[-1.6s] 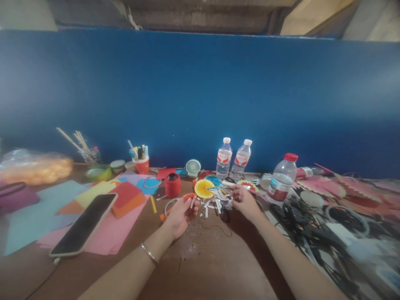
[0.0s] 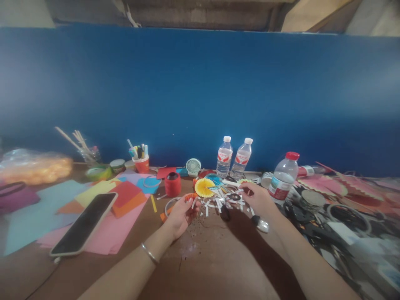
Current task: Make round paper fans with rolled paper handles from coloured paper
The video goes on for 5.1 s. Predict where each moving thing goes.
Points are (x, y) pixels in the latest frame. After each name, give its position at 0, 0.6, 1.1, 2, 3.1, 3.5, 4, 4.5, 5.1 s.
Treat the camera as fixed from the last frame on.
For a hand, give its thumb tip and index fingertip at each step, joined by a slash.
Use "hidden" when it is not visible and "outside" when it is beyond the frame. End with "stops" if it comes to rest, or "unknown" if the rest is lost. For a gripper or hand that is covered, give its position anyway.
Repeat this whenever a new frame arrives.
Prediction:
small red-orange pleated paper segment: (191, 198) (192, 199) (192, 198) (192, 198) (198, 202) (197, 202) (196, 203) (198, 205) (199, 208)
left hand: (194, 199)/(195, 198) (195, 201)/(196, 199) (196, 201)/(197, 200) (195, 201)/(196, 199) (197, 202)/(202, 202) (200, 206)/(199, 201) stops
right hand: (241, 193)/(238, 191) (241, 213)/(237, 215) (241, 207)/(237, 211) (241, 215)/(239, 212) (203, 203)/(202, 201) (207, 197)/(210, 200) (204, 206)/(199, 207) (205, 205)/(201, 209) (204, 206)/(202, 212)

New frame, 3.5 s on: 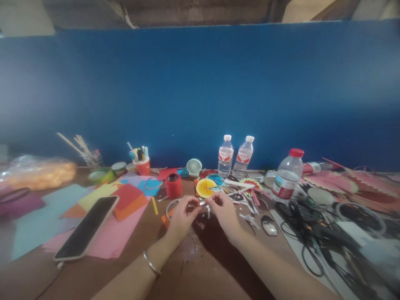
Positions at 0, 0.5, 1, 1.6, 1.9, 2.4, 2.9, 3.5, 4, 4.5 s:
right hand: (208, 198)/(210, 202) (204, 207)/(199, 208) (205, 207)/(201, 211) stops

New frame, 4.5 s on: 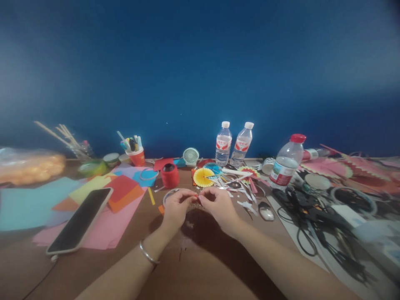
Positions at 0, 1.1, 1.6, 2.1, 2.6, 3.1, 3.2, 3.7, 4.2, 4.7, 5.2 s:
right hand: (201, 197)/(200, 201) (225, 174)/(224, 183) (207, 190)/(203, 185) (201, 195)/(197, 191) (201, 196)/(196, 192) (202, 197)/(195, 193) (202, 198)/(195, 194) (201, 199)/(199, 193) (203, 197)/(200, 194) (204, 198)/(200, 197) (201, 199)/(198, 192)

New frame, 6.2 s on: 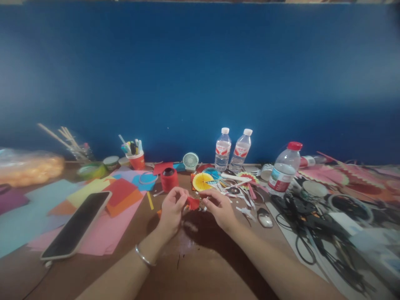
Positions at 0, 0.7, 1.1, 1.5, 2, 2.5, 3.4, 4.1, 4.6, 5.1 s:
small red-orange pleated paper segment: (193, 203) (184, 195) (186, 196) (185, 193) (183, 189) (176, 189) (178, 187) (183, 193) (178, 192) (182, 193)
larger red-orange pleated paper fan: hidden hidden hidden hidden hidden (189, 183) (210, 181) (200, 196) (205, 190) (204, 195)
left hand: (188, 194)/(184, 197) (179, 189)/(177, 191) (181, 191)/(178, 192) (179, 190)/(175, 188) (178, 190)/(173, 187) (179, 192)/(175, 187) (184, 193)/(180, 189) (189, 198)/(189, 192) (186, 195)/(185, 191) (191, 199)/(187, 193)
right hand: (203, 199)/(200, 197) (207, 193)/(205, 193) (196, 192)/(195, 189) (205, 199)/(207, 197) (190, 190)/(189, 183) (188, 187)/(187, 184) (215, 186)/(216, 178) (203, 199)/(211, 185) (206, 196)/(208, 192) (201, 201)/(207, 188)

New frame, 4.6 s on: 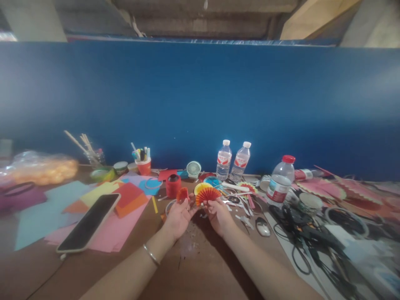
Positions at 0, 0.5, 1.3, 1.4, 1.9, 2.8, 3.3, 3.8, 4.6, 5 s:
small red-orange pleated paper segment: (182, 196) (187, 198) (189, 199) (190, 199) (192, 199) (192, 200) (192, 199) (192, 200) stops
larger red-orange pleated paper fan: (208, 196) (206, 201) (208, 201) (207, 201) (207, 201) (207, 202) stops
left hand: (189, 199)/(189, 196) (194, 203)/(191, 198) (194, 202)/(193, 197) (195, 203)/(194, 197) (197, 203)/(196, 198) (197, 204)/(196, 200) (197, 204)/(196, 200) (198, 205)/(197, 199) (199, 206)/(199, 201) (199, 207)/(199, 202)
right hand: (208, 202)/(210, 198) (203, 206)/(209, 194) (204, 203)/(205, 197) (204, 203)/(204, 197) (203, 204)/(204, 200) (203, 205)/(204, 199) (203, 205)/(204, 199) (203, 204)/(203, 201) stops

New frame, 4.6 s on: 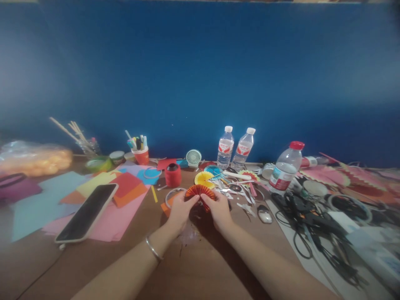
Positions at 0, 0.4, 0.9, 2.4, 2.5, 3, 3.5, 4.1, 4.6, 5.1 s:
larger red-orange pleated paper fan: (208, 194) (208, 194) (208, 196) (206, 202) (206, 202) (207, 203) stops
left hand: (199, 196)/(199, 191) (199, 196)/(199, 192) (200, 197)/(201, 194) (201, 196)/(201, 192) (201, 196)/(201, 193) (202, 198)/(203, 195) stops

